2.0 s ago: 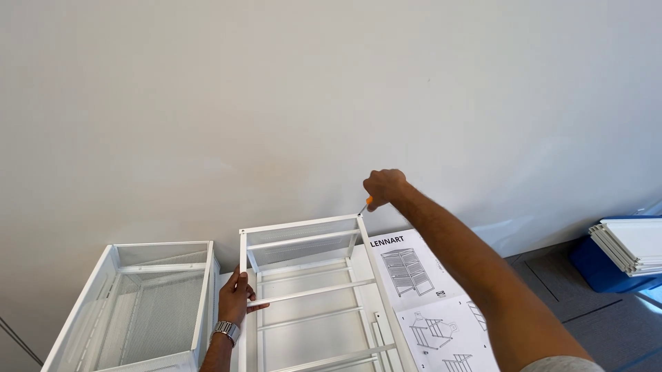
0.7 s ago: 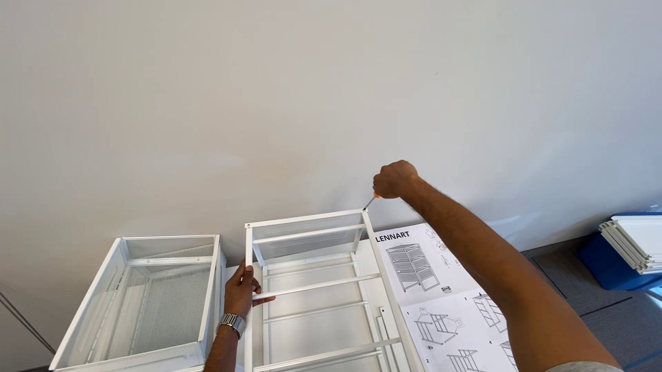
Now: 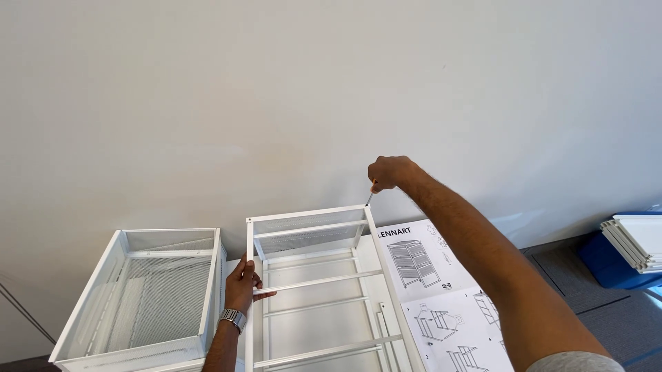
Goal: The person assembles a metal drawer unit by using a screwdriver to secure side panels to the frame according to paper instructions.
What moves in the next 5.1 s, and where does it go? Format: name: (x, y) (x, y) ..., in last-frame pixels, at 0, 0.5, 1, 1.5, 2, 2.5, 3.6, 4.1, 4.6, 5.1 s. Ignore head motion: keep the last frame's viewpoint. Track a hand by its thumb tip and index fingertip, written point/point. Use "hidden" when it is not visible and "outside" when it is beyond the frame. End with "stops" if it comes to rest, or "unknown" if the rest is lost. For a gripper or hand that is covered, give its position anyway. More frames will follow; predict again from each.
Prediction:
right hand: (375, 192)/(377, 184) (378, 200)/(381, 187) (385, 190)/(379, 185) (383, 197)/(385, 196) (382, 185)/(386, 186) (375, 190)/(374, 177) (376, 187)/(383, 187) (385, 197)/(385, 186) (376, 183)/(385, 183) (376, 177)/(391, 185)

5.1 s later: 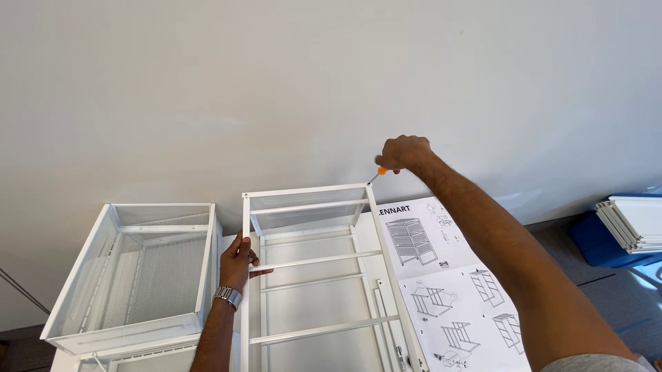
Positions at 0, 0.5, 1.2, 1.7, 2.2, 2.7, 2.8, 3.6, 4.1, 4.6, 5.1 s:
right hand: (378, 155)/(393, 163) (383, 172)/(394, 161) (388, 170)/(395, 168) (384, 168)/(383, 161) (382, 172)/(389, 169) (383, 163)/(378, 166) (377, 168)/(380, 160) (377, 167)/(386, 159) (384, 165)/(397, 164) (394, 169)/(384, 163) (389, 170)/(388, 171)

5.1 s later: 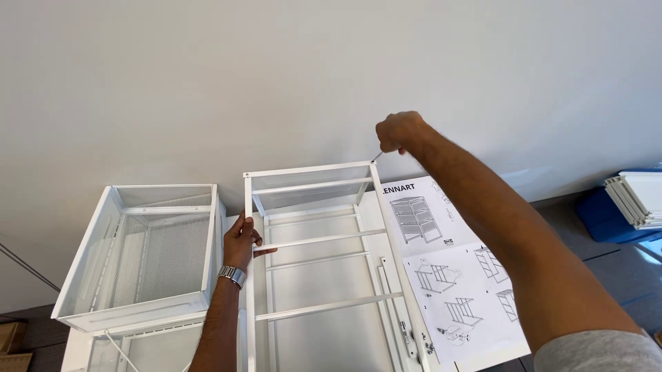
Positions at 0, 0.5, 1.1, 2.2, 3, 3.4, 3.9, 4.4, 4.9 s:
right hand: (392, 147)/(392, 149) (396, 149)/(400, 145) (390, 145)/(393, 140) (386, 151)/(392, 144) (374, 153)/(397, 145) (387, 151)/(395, 147) (381, 147)/(394, 144) (382, 153)/(401, 142) (389, 150)/(397, 146)

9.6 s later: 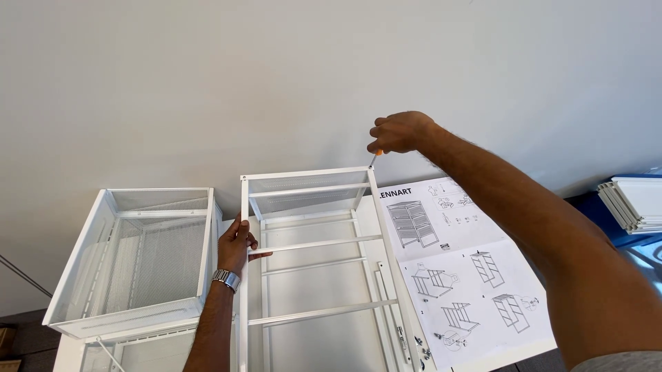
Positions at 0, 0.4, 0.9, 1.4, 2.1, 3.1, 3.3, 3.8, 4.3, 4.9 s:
left hand: (246, 221)/(243, 212) (246, 221)/(242, 213) (247, 222)/(243, 213) (247, 221)/(244, 213) (247, 223)/(244, 213) (246, 223)/(242, 214) (247, 221)/(244, 212) (247, 221)/(243, 213) (246, 225)/(243, 215) (246, 221)/(227, 212)
right hand: (390, 154)/(381, 152) (380, 151)/(395, 149) (380, 147)/(383, 144) (384, 153)/(388, 151) (392, 152)/(389, 148) (390, 142)/(393, 143) (383, 146)/(397, 143) (376, 153)/(381, 146) (391, 158)/(395, 146) (363, 138)/(363, 132)

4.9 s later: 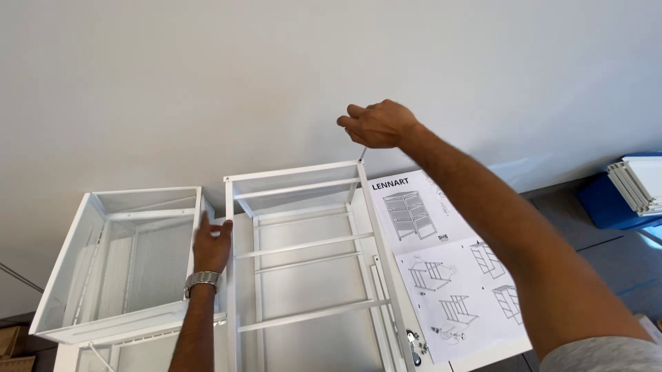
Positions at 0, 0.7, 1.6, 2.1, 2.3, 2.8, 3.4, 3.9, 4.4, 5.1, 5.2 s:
orange-handled screwdriver: (367, 144) (379, 133) (378, 142) (371, 139) (371, 138) (376, 149) (379, 152) (371, 146) (364, 132) (370, 142) (368, 143)
left hand: (233, 222)/(215, 213) (263, 176)/(243, 170) (226, 210)/(230, 206) (227, 208)/(236, 208) (228, 208)/(236, 206) (230, 208)/(237, 204) stops
right hand: (349, 132)/(350, 125) (377, 109)/(380, 112) (383, 120)/(386, 138) (375, 110)/(369, 124) (366, 116)/(375, 132) (380, 144)/(380, 142) (382, 152)/(388, 153) (379, 142)/(384, 144) (362, 143)/(360, 126) (376, 138)/(380, 138) (373, 142)/(375, 139)

